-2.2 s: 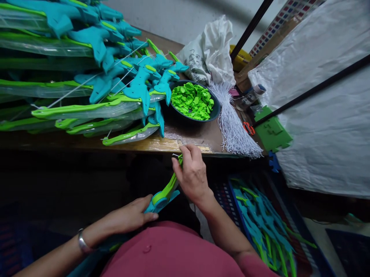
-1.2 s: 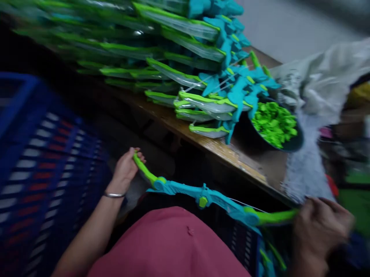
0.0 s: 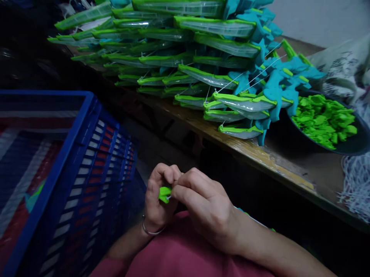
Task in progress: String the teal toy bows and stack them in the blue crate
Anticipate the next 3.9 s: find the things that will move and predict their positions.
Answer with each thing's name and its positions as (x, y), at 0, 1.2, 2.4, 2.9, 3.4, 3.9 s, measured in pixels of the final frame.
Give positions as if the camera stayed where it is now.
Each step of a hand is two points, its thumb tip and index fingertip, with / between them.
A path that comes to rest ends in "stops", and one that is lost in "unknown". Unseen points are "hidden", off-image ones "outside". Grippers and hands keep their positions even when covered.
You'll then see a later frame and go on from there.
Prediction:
teal and green toy bow: (202, 219) (192, 205) (258, 211) (263, 213) (277, 219) (270, 217)
white bowstring: (254, 220) hidden (306, 201) (317, 208) (344, 224) (327, 219)
left hand: (152, 180)/(170, 186) (164, 165)/(183, 172) (201, 170)/(201, 171) (196, 172)/(201, 179) (205, 172)/(204, 177) (205, 171)/(204, 179)
right hand: (176, 197)/(171, 201) (184, 196)/(178, 194) (204, 178)/(202, 178) (199, 175)/(208, 178) (217, 176)/(214, 182) (215, 171)/(218, 177)

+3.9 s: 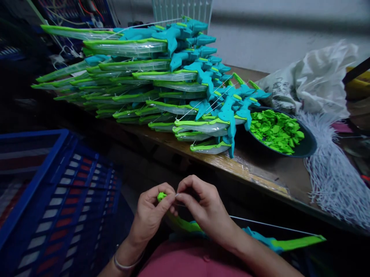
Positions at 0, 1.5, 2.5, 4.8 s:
teal and green toy bow: (228, 233) (190, 221) hidden hidden
teal and green toy bow: outside outside outside (89, 134)
white bowstring: (269, 225) (295, 238) hidden hidden
left hand: (173, 194)/(174, 202) (180, 189)/(178, 201) outside (138, 206)/(125, 170)
right hand: (179, 193)/(180, 199) (196, 199)/(194, 209) unknown

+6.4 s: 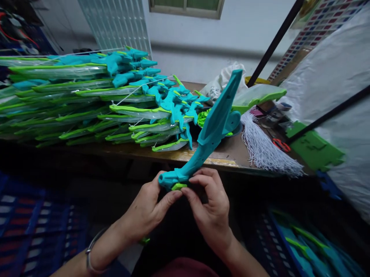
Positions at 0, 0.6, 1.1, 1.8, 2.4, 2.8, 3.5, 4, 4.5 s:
teal and green toy bow: (176, 178) (181, 180) (180, 185) (177, 190) (140, 192) (105, 193) (139, 212) (152, 212) (158, 209)
right hand: (187, 187)/(186, 185) (187, 192)/(179, 181) (187, 194)/(201, 164) (175, 202)/(178, 186) (215, 126)/(213, 123) (215, 127)/(214, 126) (207, 118)/(209, 121) (131, 214)/(129, 214) (138, 211)/(134, 214)

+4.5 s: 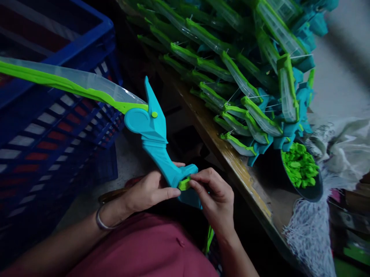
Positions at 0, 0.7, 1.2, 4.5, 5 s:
teal and green toy bow: (182, 179) (186, 189) (187, 190) hidden hidden
small green plastic cap: (184, 184) (188, 193) (189, 195) hidden hidden
left hand: (181, 191)/(181, 166) (189, 198)/(187, 179) (189, 196)/(187, 179) unknown
right hand: (191, 182)/(189, 183) (191, 191)/(192, 179) (192, 191)/(193, 181) unknown

